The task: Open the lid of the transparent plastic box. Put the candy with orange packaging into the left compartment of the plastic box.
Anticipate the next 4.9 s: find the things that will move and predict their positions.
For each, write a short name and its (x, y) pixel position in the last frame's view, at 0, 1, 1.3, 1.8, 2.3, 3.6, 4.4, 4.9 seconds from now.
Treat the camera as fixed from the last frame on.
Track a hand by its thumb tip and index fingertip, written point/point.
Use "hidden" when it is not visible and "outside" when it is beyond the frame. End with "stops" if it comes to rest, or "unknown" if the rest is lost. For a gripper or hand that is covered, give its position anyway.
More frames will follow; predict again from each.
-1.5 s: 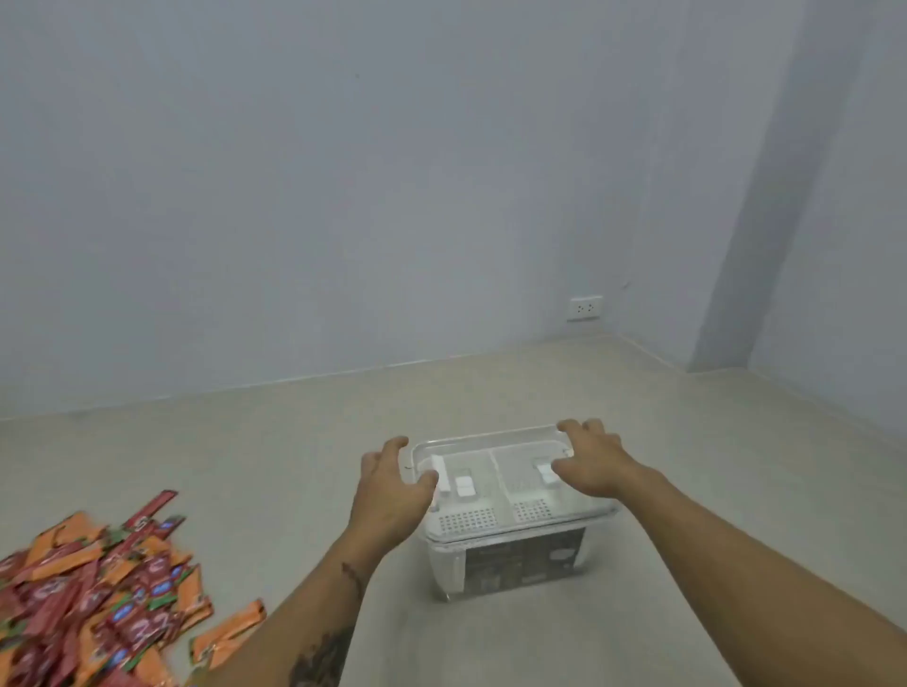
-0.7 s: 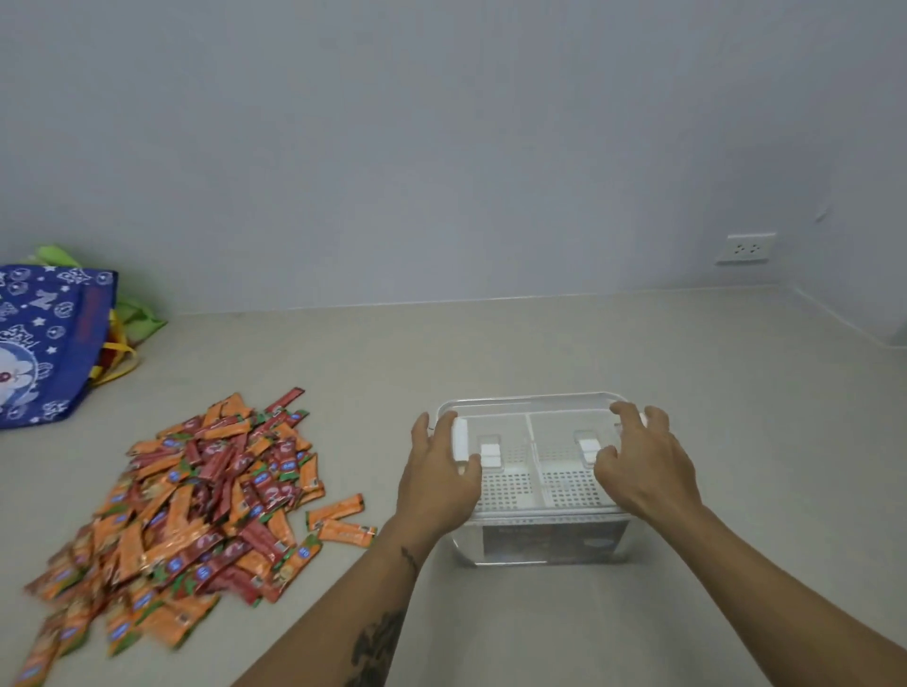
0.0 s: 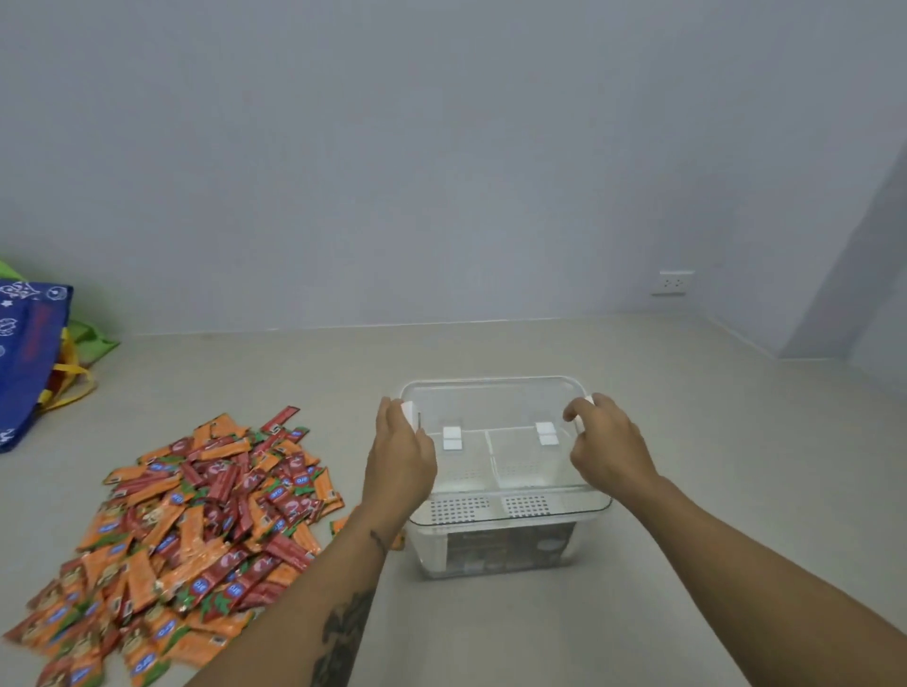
transparent plastic lid with white clips: (499, 435) (709, 569) (703, 574) (706, 551) stops
bunch of orange candy packets: (372, 526) (372, 526) (372, 526) (372, 526) (372, 526) (339, 532) (325, 555) (289, 571)
left hand: (418, 430)/(404, 406) (676, 536)/(652, 508) (673, 532)/(645, 504) (550, 403)/(554, 390) (284, 471)/(297, 459) (297, 542)/(305, 525) (191, 581)/(188, 565) (200, 590)/(207, 577)
right hand: (590, 435)/(569, 416) (835, 580)/(811, 556) (821, 581)/(801, 548) (625, 421)/(614, 400) (357, 448)/(345, 427) (349, 542)/(343, 537) (327, 560)/(332, 558) (280, 587)/(291, 560)

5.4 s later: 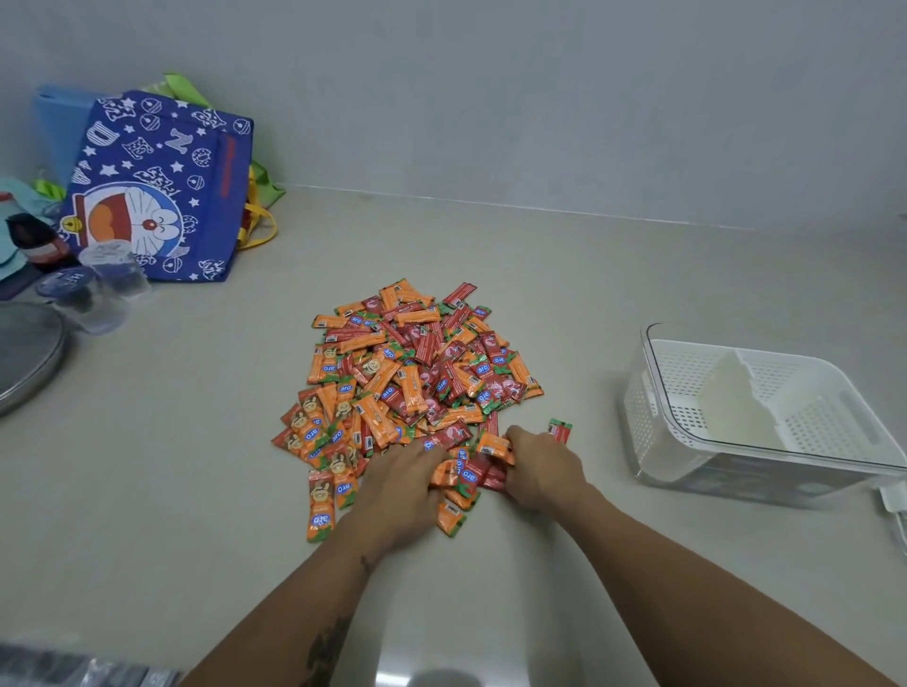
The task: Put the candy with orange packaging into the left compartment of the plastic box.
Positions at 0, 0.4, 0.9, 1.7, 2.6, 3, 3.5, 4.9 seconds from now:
bunch of orange candy packets: (496, 448) (521, 426) (451, 450) (470, 423) (703, 368) (701, 425) (689, 419) (694, 414)
bunch of orange candy packets: (445, 473) (435, 475) (418, 491) (426, 488) (619, 382) (662, 372) (708, 363) (692, 407)
left hand: (443, 482)/(448, 447) (418, 484)/(426, 467) (403, 503)/(411, 473) (396, 511)/(410, 478) (619, 392)/(612, 389) (667, 375)/(659, 379) (722, 366)/(718, 343) (329, 504)/(304, 465)
right hand: (503, 460)/(509, 447) (516, 430)/(519, 436) (465, 475)/(453, 453) (471, 444)/(474, 454) (724, 395)/(702, 390) (730, 435)/(709, 409) (720, 454)/(714, 433) (404, 493)/(384, 458)

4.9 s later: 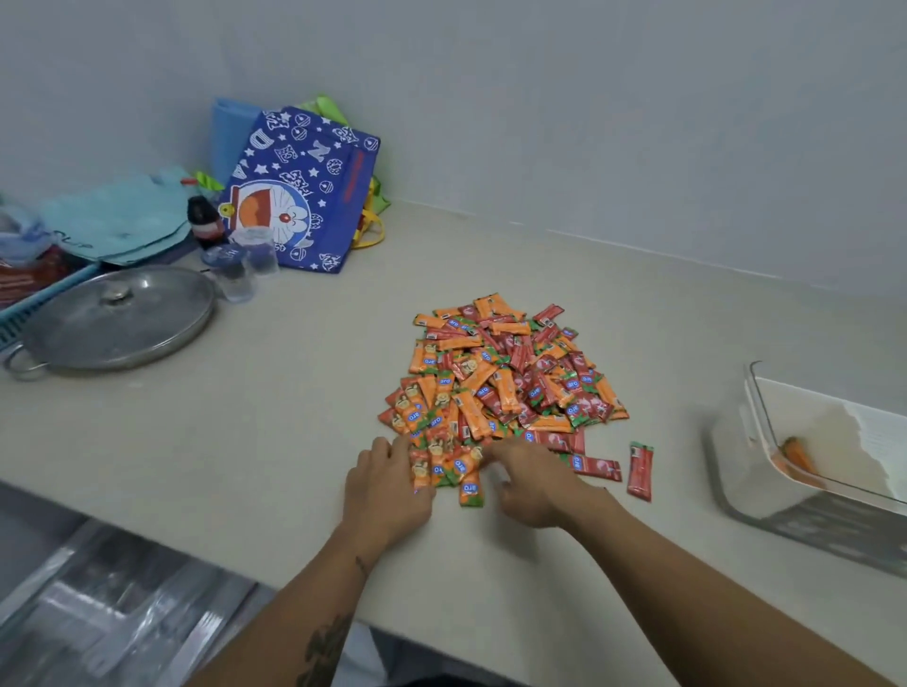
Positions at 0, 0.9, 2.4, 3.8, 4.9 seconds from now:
bunch of orange candy packets: (466, 467) (472, 464) (439, 415) (549, 389) (774, 454)
bunch of orange candy packets: (419, 465) (434, 444) (402, 435) (493, 367) (824, 385)
left hand: (430, 480)/(408, 442) (451, 448)/(411, 432) (392, 443)/(387, 426) (477, 381)/(493, 346) (791, 390)/(807, 385)
right hand: (503, 480)/(483, 448) (482, 486)/(487, 456) (432, 419)/(450, 414) (565, 404)/(556, 390) (829, 491)/(804, 458)

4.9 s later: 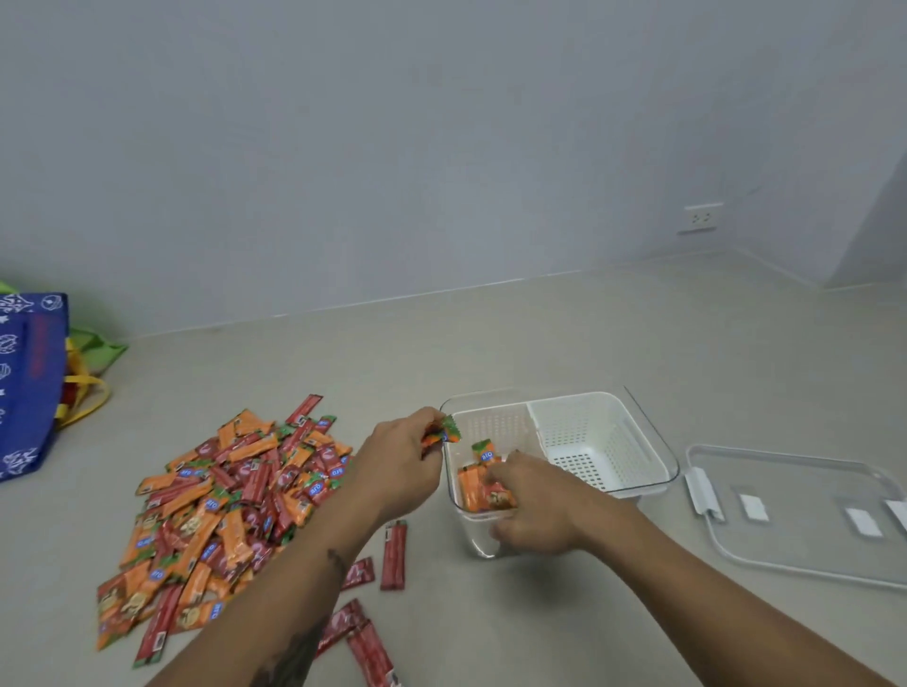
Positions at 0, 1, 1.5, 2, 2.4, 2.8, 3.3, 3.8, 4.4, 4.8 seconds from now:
bunch of orange candy packets: (441, 432) (430, 474) (424, 496) hidden hidden hidden hidden hidden hidden hidden
bunch of orange candy packets: hidden hidden hidden (211, 529) (232, 509) (216, 527) (239, 527) (277, 546) (281, 559) (279, 566)
bunch of orange candy packets: hidden hidden hidden (176, 535) (186, 532) (195, 570) (179, 558) (191, 599) (225, 597) (194, 585)
left hand: (435, 440)/(450, 427) (354, 488)/(371, 480) (141, 599)/(163, 587) (177, 556)/(181, 523) (179, 545)/(185, 514) (198, 576)/(188, 558) (170, 566)/(168, 572) (178, 620)/(193, 594) (191, 605)/(231, 569) (163, 616)/(193, 573)
right hand: (496, 523)/(487, 488) (457, 502)/(451, 489) (234, 581)/(217, 563) (200, 551)/(222, 505) (238, 526)/(234, 513) (207, 538)/(229, 521) (250, 540)/(247, 546) (270, 573)/(263, 566) (270, 576)/(275, 547) (276, 572)/(272, 581)

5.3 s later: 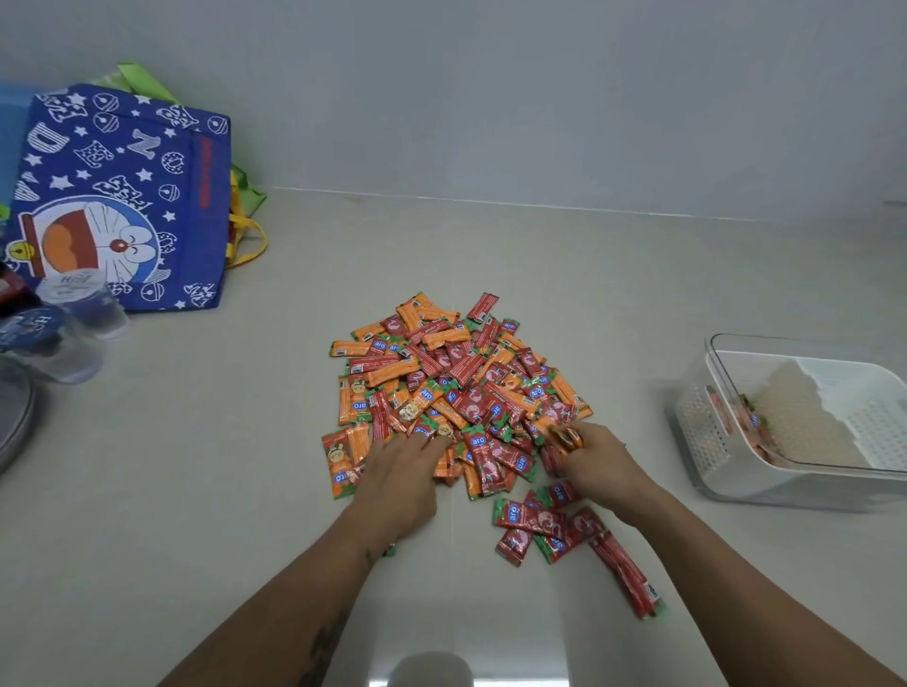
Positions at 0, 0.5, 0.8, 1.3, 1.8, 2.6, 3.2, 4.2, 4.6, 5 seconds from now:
bunch of orange candy packets: (565, 438) (476, 458) (477, 466) (506, 452) (479, 469) (735, 365) (706, 418) (717, 417) (749, 416) (749, 416)
bunch of orange candy packets: (445, 465) (439, 482) (438, 489) (435, 489) (444, 478) (674, 404) (752, 393) (770, 416) stops
left hand: (430, 467)/(449, 426) (412, 513)/(428, 477) (412, 508)/(430, 478) (419, 499)/(438, 468) (426, 479)/(455, 441) (659, 421)/(693, 385) (755, 408)/(763, 405) (703, 392)/(724, 381) (507, 422)/(518, 419) (372, 447)/(380, 433)
right hand: (566, 463)/(550, 460) (462, 459)/(461, 454) (465, 484)/(492, 460) (496, 464)/(506, 465) (483, 481)/(488, 474) (825, 412)/(824, 403) (828, 497)/(800, 470) (820, 481)/(791, 456) (608, 454)/(582, 432) (490, 451)/(466, 435)

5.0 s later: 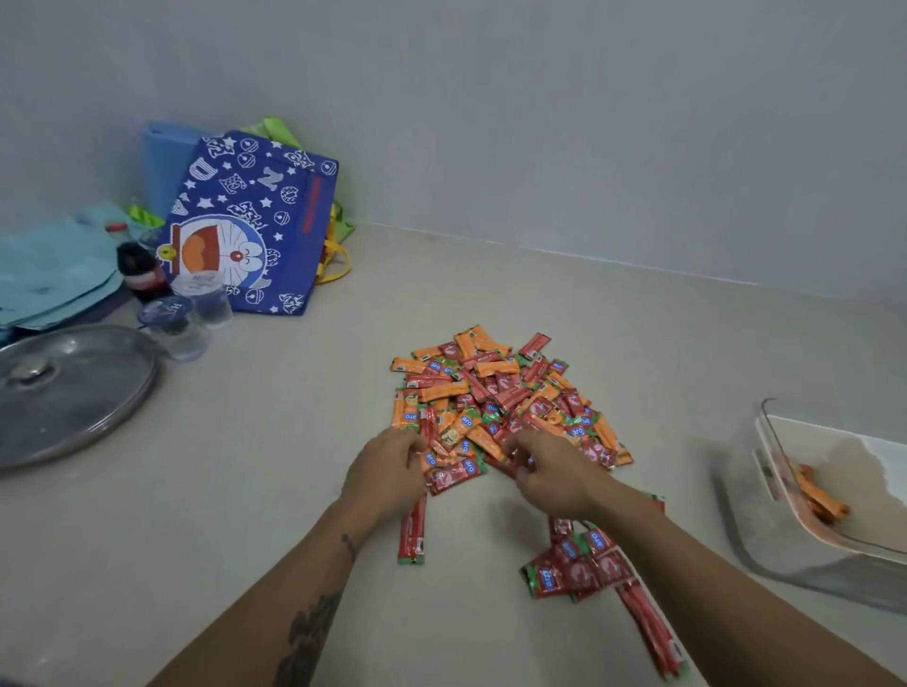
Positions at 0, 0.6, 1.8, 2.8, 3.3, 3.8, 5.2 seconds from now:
bunch of orange candy packets: (486, 442) (459, 447) (485, 471) (433, 436) (446, 429) (433, 421) (829, 448)
bunch of orange candy packets: (404, 450) (407, 431) (410, 442) (407, 400) (393, 409) (386, 399) (749, 407)
left hand: (417, 452)/(426, 441) (422, 451)/(403, 414) (408, 447)/(401, 435) (418, 407)/(393, 392) (386, 428)/(382, 424) (397, 409)/(371, 404) (739, 415)/(736, 426)
right hand: (525, 473)/(504, 455) (462, 449)/(468, 423) (485, 474)/(495, 480) (438, 430)/(461, 412) (464, 428)/(465, 429) (436, 442)/(445, 407) (824, 475)/(831, 470)

